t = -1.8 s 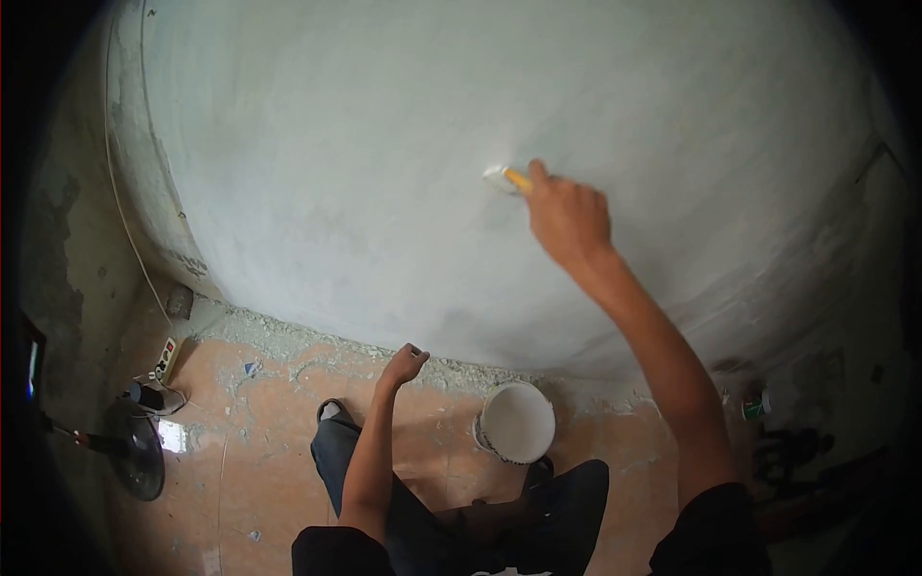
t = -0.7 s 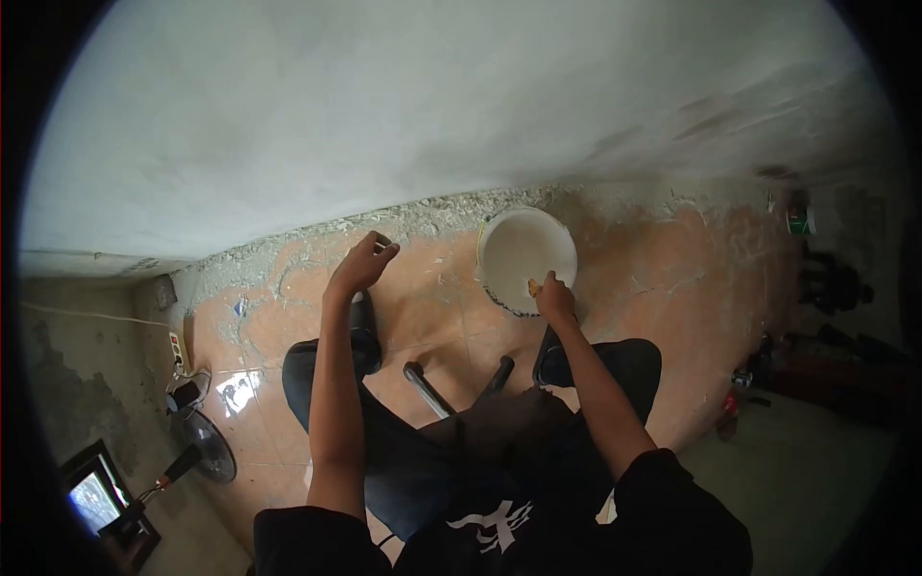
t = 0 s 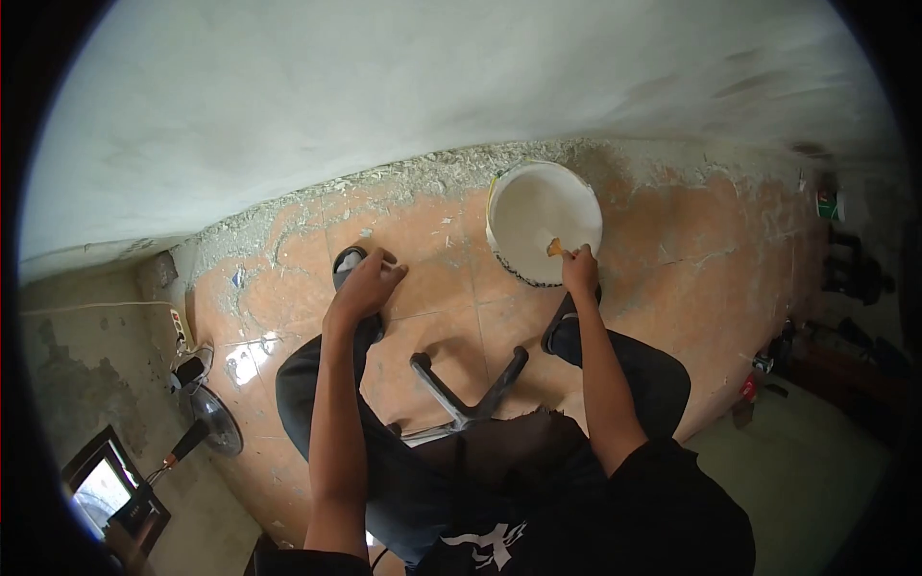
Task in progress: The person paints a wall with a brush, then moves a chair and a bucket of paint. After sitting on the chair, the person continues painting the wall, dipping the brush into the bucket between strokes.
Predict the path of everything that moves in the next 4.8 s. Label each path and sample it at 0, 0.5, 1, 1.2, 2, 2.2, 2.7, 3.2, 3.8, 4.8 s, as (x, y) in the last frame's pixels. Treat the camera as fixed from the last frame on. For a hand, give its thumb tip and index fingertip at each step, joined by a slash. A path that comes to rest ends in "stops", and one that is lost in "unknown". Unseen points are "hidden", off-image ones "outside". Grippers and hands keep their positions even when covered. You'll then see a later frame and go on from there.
paintbrush with yellow and orange handle: (555, 248) (565, 284) (559, 286) (551, 294) (550, 303) (555, 291) (566, 266) hidden (269, 71) hidden
left hand: (402, 267)/(389, 264) (410, 249)/(395, 242) (408, 246)/(393, 240) (407, 247)/(392, 240) (400, 242)/(387, 235) (398, 243)/(386, 234) (383, 249)/(371, 240) (349, 259)/(340, 250) stops
right hand: (564, 252)/(574, 255) (569, 302)/(575, 305) (557, 307)/(564, 310) (555, 312)/(561, 315) (553, 320)/(559, 323) (554, 316)/(560, 320) (577, 296)/(557, 305) unknown

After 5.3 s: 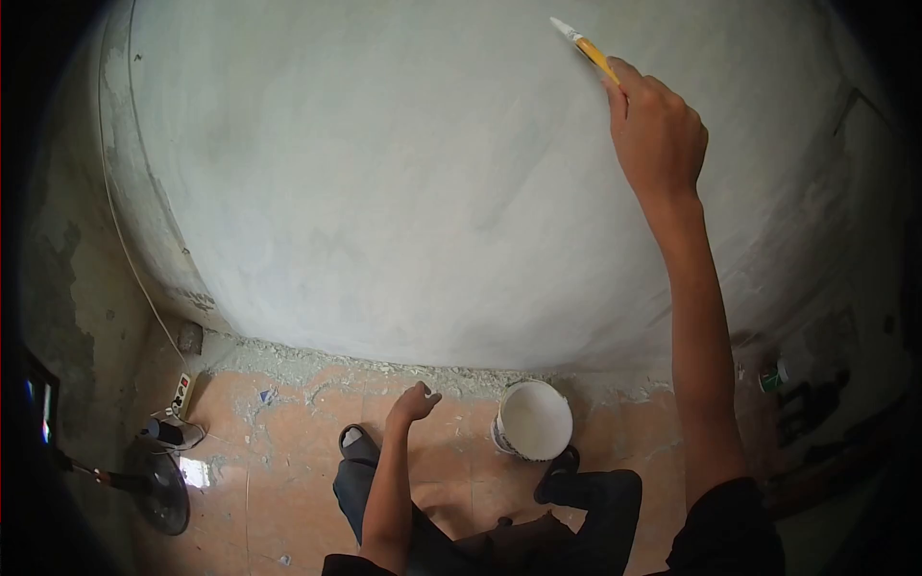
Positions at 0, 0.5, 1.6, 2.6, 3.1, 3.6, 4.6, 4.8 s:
paintbrush with yellow and orange handle: (589, 50) (466, 288) (475, 300) (337, 261) (377, 274) (325, 261) (298, 229) (288, 205)
left hand: (441, 396)/(425, 392) (435, 396)/(420, 392) (438, 396)/(422, 392) (444, 392)/(430, 388) (415, 400)/(403, 399) (413, 399)/(402, 400) (404, 395)/(393, 400) (405, 398)/(395, 400)
right hand: (608, 89)/(616, 81) (494, 302)/(489, 292) (491, 319)/(490, 302) (358, 264)/(369, 264) (396, 292)/(403, 288) (338, 283)/(336, 274) (303, 222)/(306, 216) (300, 228)/(298, 223)

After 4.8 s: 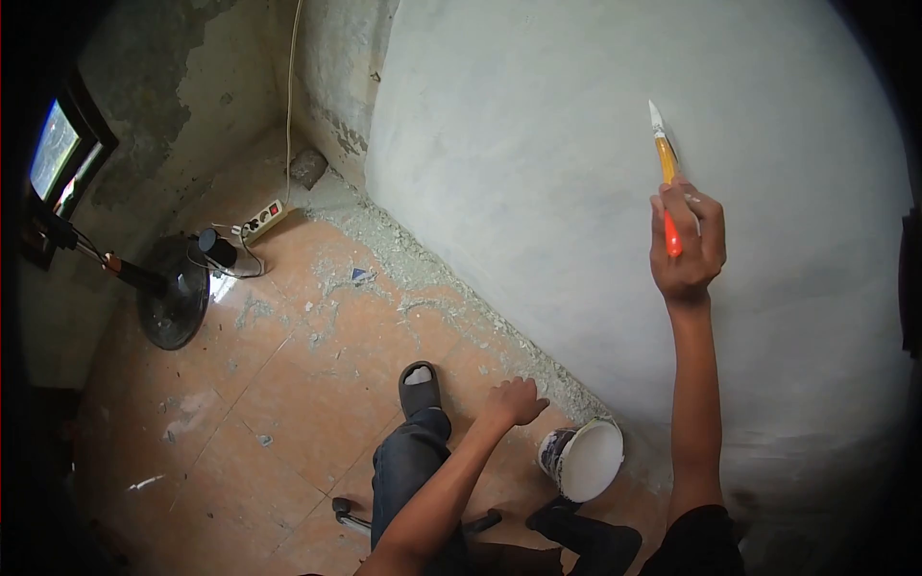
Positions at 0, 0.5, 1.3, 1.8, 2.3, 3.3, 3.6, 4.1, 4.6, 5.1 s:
paintbrush with yellow and orange handle: (666, 156) (530, 255) (565, 269) (690, 191) (558, 302) (588, 529) (573, 524) (581, 511) (638, 524) (737, 493)
left hand: (545, 402)/(526, 392) (551, 401)/(533, 389) (552, 400)/(534, 389) (549, 401)/(532, 390) (548, 403)/(529, 392) (533, 424)/(513, 426) (569, 467)/(559, 460) (503, 489)/(495, 479) (532, 509)/(525, 500) (640, 492)/(633, 492)
right hand: (658, 195)/(667, 189) (536, 278)/(539, 271) (560, 300)/(560, 297) (676, 218)/(687, 213) (554, 325)/(547, 321) (592, 528)/(594, 528) (579, 529)/(578, 530) (575, 517)/(576, 515) (624, 537)/(627, 525) (730, 501)/(725, 498)

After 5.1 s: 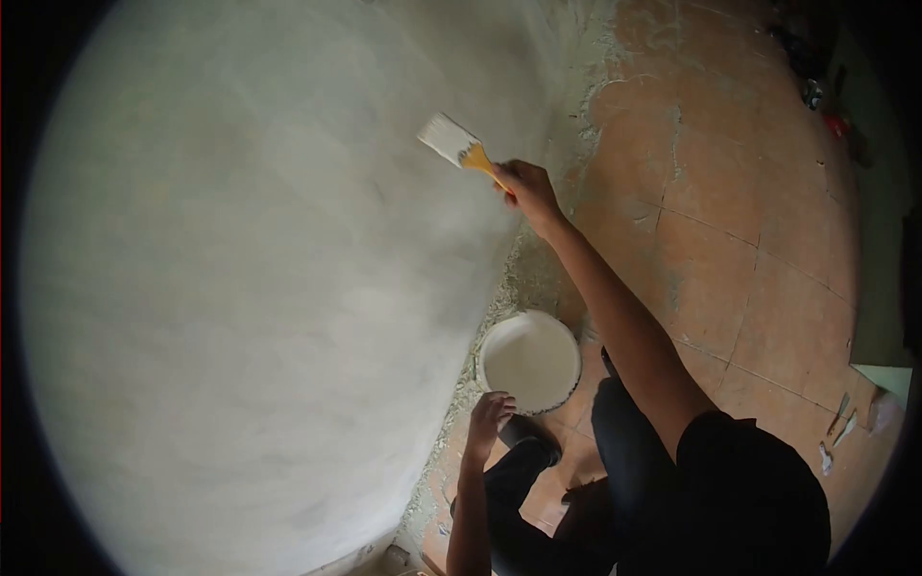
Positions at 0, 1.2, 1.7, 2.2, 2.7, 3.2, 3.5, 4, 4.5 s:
paintbrush with yellow and orange handle: (475, 158) (478, 162) (409, 59) (490, 177) (382, 55) (534, 280) (564, 385) (557, 395) (572, 396)
left hand: (499, 399)/(507, 396) (555, 333)/(557, 334) (552, 331)/(556, 332) (548, 333)/(549, 335) (544, 329)/(545, 331) (516, 356)/(516, 355) (486, 383)/(487, 378) (512, 461)/(512, 453) (554, 458)/(551, 452)
right hand: (495, 166)/(495, 180) (487, 154)/(500, 148) (427, 61)/(439, 70) (492, 171)/(507, 174) (401, 59)/(419, 68) (548, 273)/(554, 286) (574, 389)/(577, 402) (563, 406)/(574, 407) (579, 402)/(578, 414)

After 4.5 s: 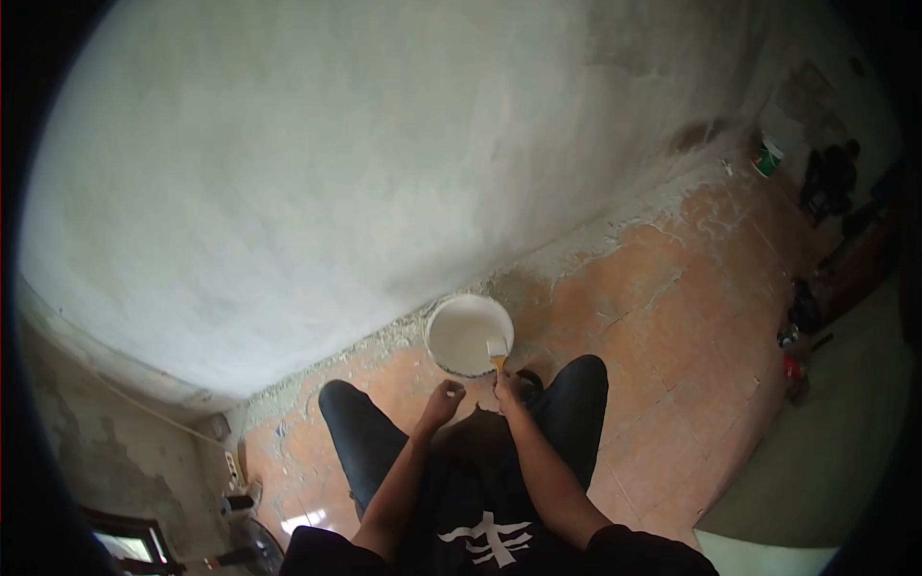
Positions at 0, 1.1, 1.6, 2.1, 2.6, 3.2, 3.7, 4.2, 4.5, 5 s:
paintbrush with yellow and orange handle: (498, 361) (476, 355) (454, 346) (426, 360) (399, 319) (397, 292) (410, 319) (404, 338) (412, 405) (415, 396)
white paint bucket: (468, 336) (468, 335) (460, 344) (407, 396) stops
left hand: (462, 391)/(459, 389) (446, 366)/(430, 377) (420, 361)/(435, 368) (376, 408)/(381, 420) (363, 379)/(360, 383) (367, 381)/(366, 388) (371, 371)/(367, 377) (373, 365)/(369, 370) (365, 366)/(361, 373) (372, 356)/(369, 363)
right hand: (500, 369)/(493, 378) (483, 362)/(474, 370) (461, 354)/(455, 363) (432, 365)/(431, 373) (403, 317)/(403, 328) (401, 302)/(397, 308) (410, 321)/(414, 329) (409, 343)/(412, 352) (415, 405)/(423, 408) (421, 398)/(425, 401)

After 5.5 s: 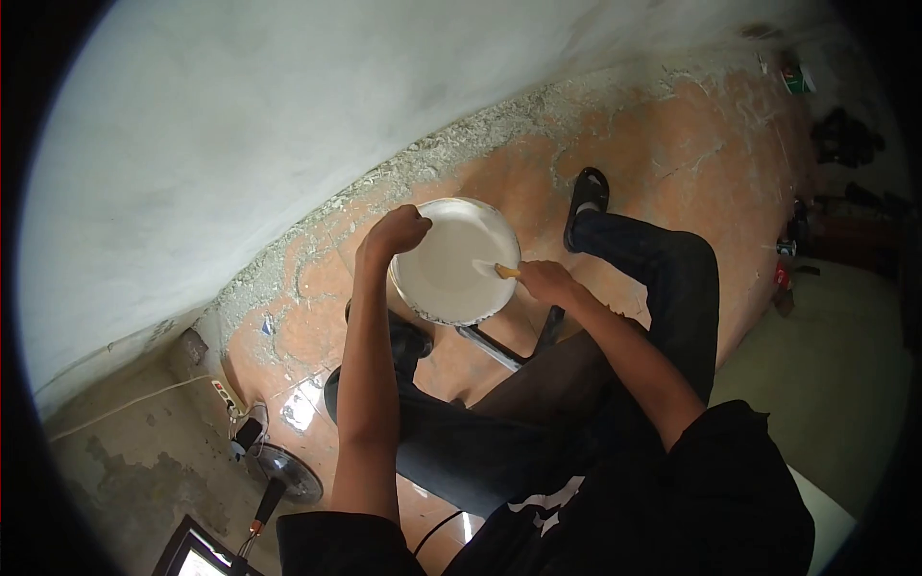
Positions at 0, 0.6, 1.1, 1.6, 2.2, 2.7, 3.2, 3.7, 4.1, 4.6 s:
paintbrush with yellow and orange handle: (503, 271) (515, 274) (514, 277) (505, 276) (498, 259) (470, 179) (452, 118) (454, 141) (455, 109) (458, 111)
left hand: (428, 223)/(415, 224) (426, 221)/(414, 223) (429, 220)/(415, 222) (428, 218)/(417, 224) (417, 217)/(403, 223) (401, 211)/(385, 223) (402, 215)/(393, 226) (414, 214)/(402, 223) stops
right hand: (522, 278)/(528, 275) (531, 281)/(537, 276) (537, 289)/(536, 274) (520, 283)/(529, 274) (513, 268)/(521, 274) (484, 187)/(484, 203) (459, 127)/(454, 139) (459, 148)/(464, 164) (463, 114)/(467, 131) (467, 121)/(461, 137)

